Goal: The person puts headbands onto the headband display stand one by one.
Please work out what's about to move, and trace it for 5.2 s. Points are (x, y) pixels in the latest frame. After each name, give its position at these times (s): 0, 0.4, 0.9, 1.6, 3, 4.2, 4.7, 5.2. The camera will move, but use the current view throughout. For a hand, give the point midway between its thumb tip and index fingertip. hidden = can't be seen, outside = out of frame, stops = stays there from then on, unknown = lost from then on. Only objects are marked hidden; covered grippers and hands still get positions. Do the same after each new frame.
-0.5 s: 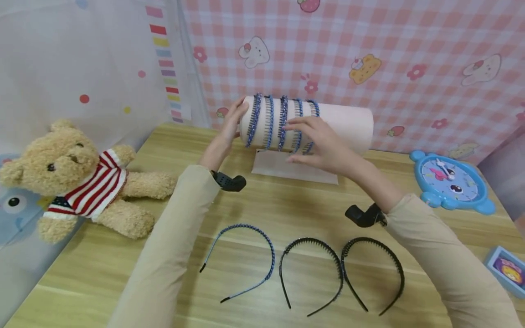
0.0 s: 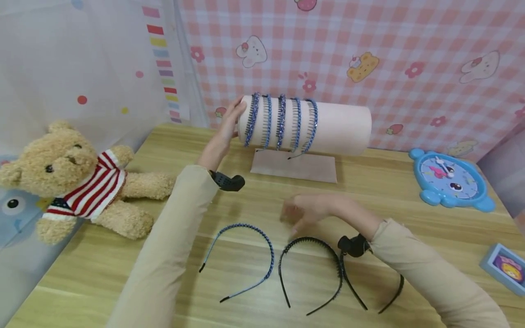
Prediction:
black toothed headband: (372, 272) (372, 270) (373, 238) (371, 167) (363, 129) (326, 126) stops
right hand: (286, 221) (340, 235) (358, 209) (375, 144) (358, 120) (322, 122) (350, 126) (336, 224)

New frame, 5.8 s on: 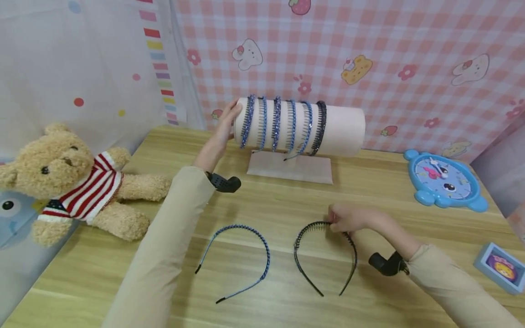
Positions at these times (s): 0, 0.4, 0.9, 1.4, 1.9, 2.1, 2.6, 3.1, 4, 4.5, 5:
black headband with blue rhinestones: (326, 254) (355, 196) (364, 154) (360, 132) (353, 131) (345, 130) (334, 129) stops
thin blue beaded headband: (235, 261) (235, 261) (235, 261) (235, 261) (235, 261) (235, 261) (235, 261) (235, 261) (262, 239) (329, 210) hidden
right hand: (328, 223) (357, 174) (373, 139) (361, 122) (349, 119) (341, 120) (328, 118) (307, 141) (280, 214) (336, 184) unknown

